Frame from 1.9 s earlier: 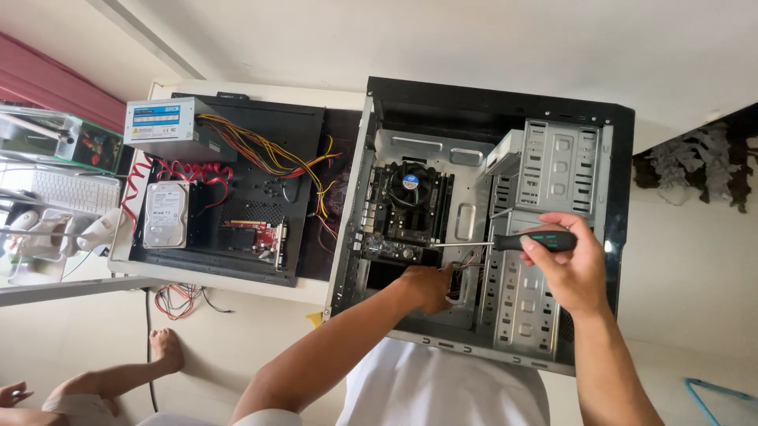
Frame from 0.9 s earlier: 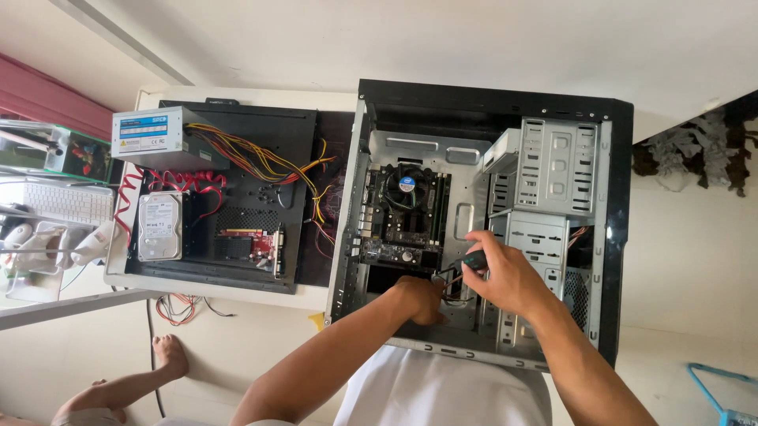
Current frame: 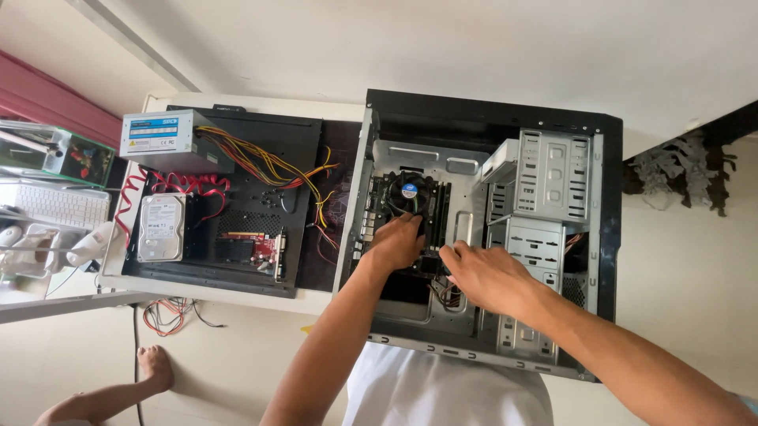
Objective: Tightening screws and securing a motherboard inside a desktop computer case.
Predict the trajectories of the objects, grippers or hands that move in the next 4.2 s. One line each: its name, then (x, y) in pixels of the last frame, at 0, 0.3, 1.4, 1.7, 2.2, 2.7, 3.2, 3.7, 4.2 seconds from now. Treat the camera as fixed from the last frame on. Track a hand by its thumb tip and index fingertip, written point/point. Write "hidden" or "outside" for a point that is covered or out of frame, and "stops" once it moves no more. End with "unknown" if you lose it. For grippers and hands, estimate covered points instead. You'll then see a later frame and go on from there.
left hand: (422, 239)/(419, 220) (427, 242)/(421, 220) (428, 235)/(411, 193) (429, 236)/(412, 193) (429, 235)/(413, 193) (430, 236)/(413, 194) (430, 237)/(414, 194) (460, 229)/(457, 183) outside/(392, 384)
right hand: (451, 274)/(447, 257) (454, 279)/(450, 259) (487, 278)/(452, 258) (487, 281)/(454, 258) (459, 280)/(463, 260) (452, 281)/(460, 259) (459, 284)/(458, 260) (479, 284)/(462, 263) (458, 282)/(459, 261)

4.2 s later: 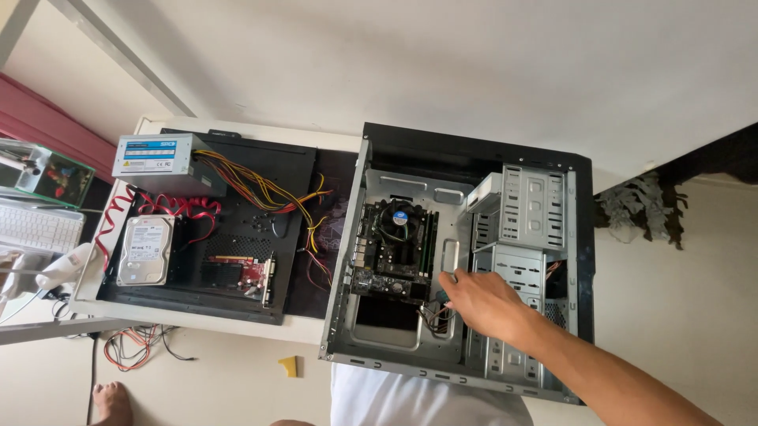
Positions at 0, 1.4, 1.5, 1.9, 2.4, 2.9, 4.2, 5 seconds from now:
left hand: outside/(416, 382) (431, 265)/(402, 215) (431, 268)/(403, 214) (427, 269)/(404, 212) (427, 267)/(404, 214) stops

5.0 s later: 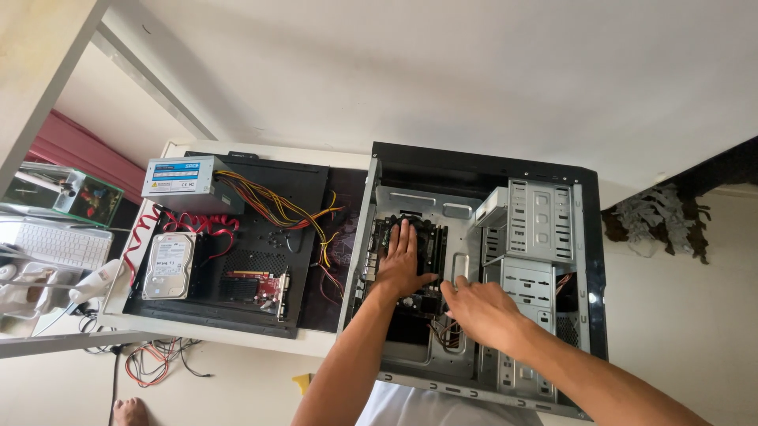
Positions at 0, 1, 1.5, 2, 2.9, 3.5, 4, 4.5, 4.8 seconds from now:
right hand: (454, 315)/(452, 289) (479, 312)/(449, 282) (458, 316)/(452, 293) (456, 311)/(453, 287) (453, 311)/(456, 286) (453, 310)/(456, 287) (455, 317)/(450, 291) (451, 315)/(452, 291) (450, 312)/(451, 291)

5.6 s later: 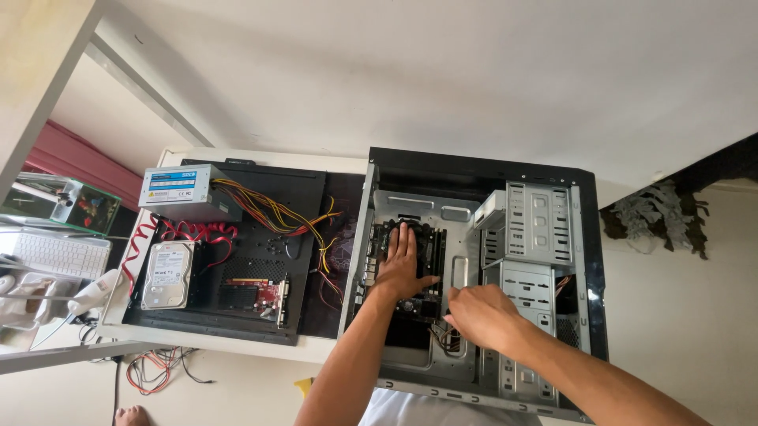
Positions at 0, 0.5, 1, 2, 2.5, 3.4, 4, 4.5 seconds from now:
right hand: (452, 321)/(459, 303) (458, 320)/(458, 297) (458, 322)/(473, 320) (451, 333)/(472, 344) (458, 338)/(475, 344) (457, 327)/(463, 317) (460, 330)/(475, 323) (476, 328)/(460, 303)

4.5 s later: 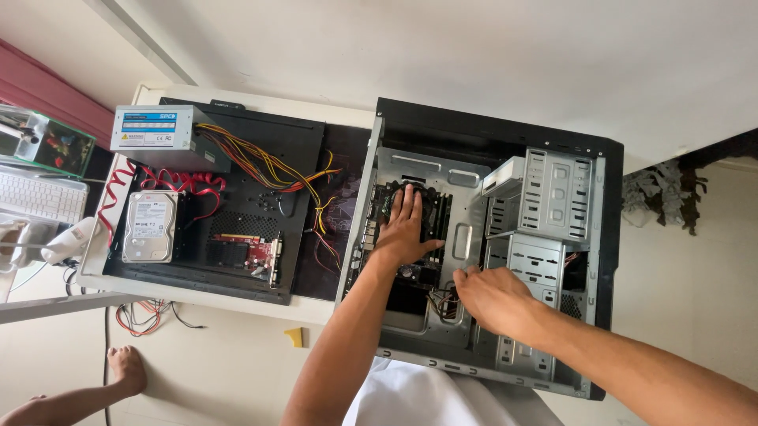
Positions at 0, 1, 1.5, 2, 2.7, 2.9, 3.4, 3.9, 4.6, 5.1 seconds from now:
right hand: (477, 299)/(463, 273) (457, 307)/(465, 307) (471, 299)/(468, 305) (468, 300)/(466, 305) (439, 300)/(461, 314) (443, 297)/(459, 315) (455, 299)/(464, 309) (471, 300)/(471, 302) (459, 303)/(471, 312) (460, 302)/(470, 310)

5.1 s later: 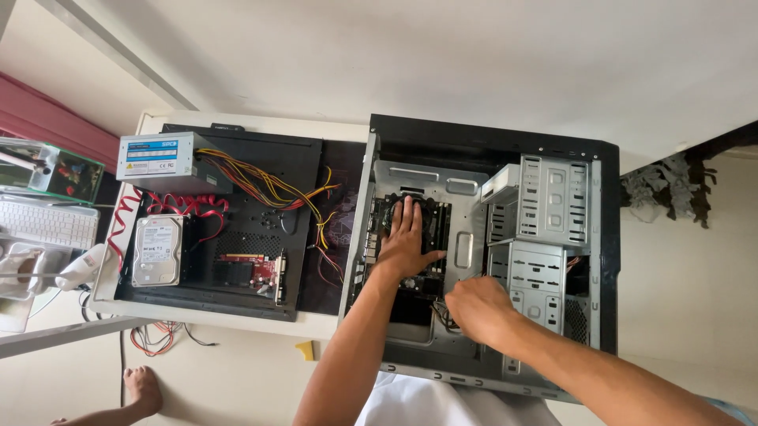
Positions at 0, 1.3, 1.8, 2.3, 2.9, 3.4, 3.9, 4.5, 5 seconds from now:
black-handled screwdriver: hidden hidden hidden hidden hidden hidden hidden (478, 271) (504, 249)
left hand: (446, 254)/(418, 207) (446, 254)/(418, 206) (446, 254)/(418, 206) (446, 255)/(417, 206) (445, 255)/(417, 206) (441, 260)/(415, 210) (437, 254)/(413, 209) (415, 223)/(381, 212) (420, 233)/(383, 210)
right hand: (465, 311)/(475, 319) (457, 304)/(472, 318) (446, 307)/(461, 327) (444, 305)/(458, 325) (442, 303)/(457, 323) (437, 290)/(453, 310) (432, 290)/(448, 308) (487, 279)/(494, 284) (510, 254)/(504, 263)

